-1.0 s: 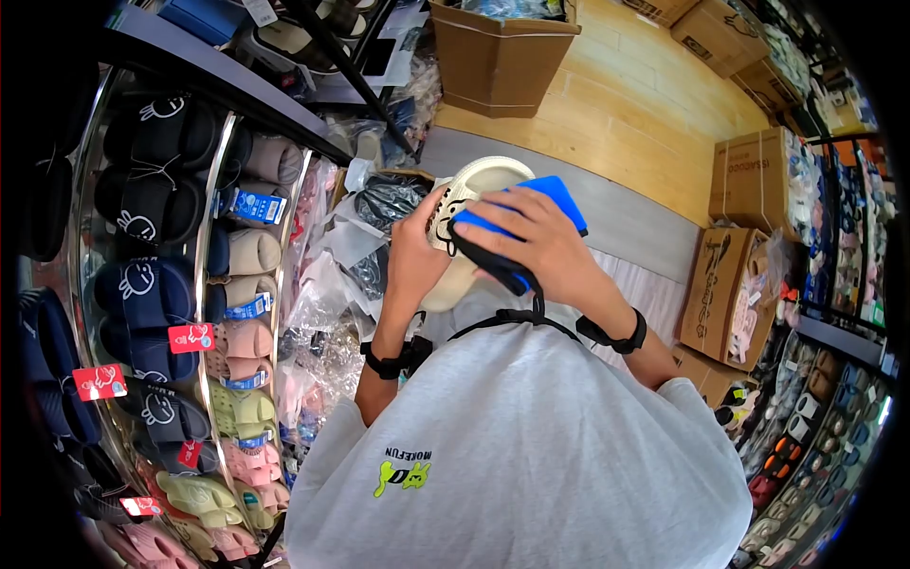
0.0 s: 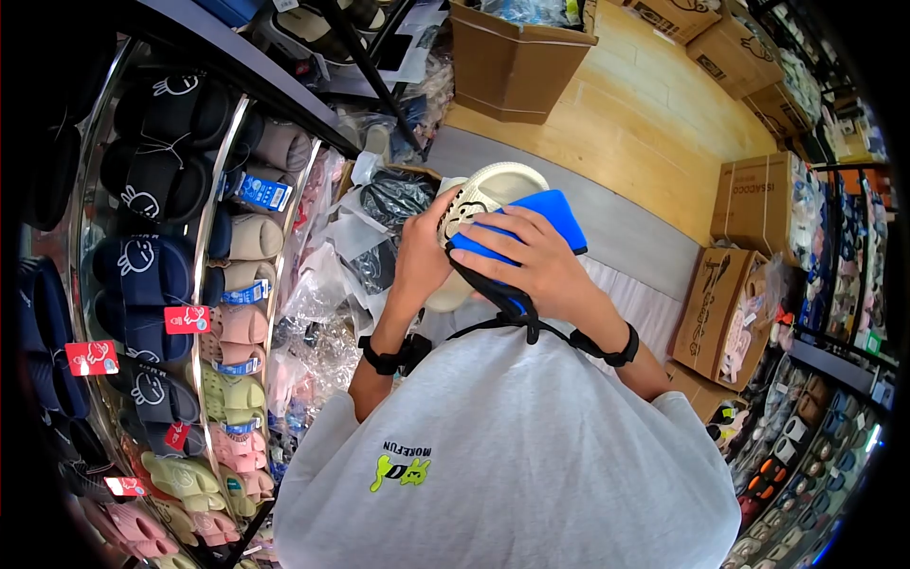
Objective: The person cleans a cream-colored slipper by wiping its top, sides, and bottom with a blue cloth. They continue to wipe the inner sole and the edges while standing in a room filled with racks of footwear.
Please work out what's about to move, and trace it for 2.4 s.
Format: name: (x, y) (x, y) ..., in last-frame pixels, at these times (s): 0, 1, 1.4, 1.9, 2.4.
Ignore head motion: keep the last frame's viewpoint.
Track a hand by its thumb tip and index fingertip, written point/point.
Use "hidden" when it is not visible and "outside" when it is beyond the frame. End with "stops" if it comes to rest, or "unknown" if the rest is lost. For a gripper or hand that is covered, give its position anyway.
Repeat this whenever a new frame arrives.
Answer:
right hand: (481, 285)/(458, 249) (478, 272)/(458, 231) (478, 270)/(459, 229) (481, 272)/(460, 232) (483, 268)/(467, 226)

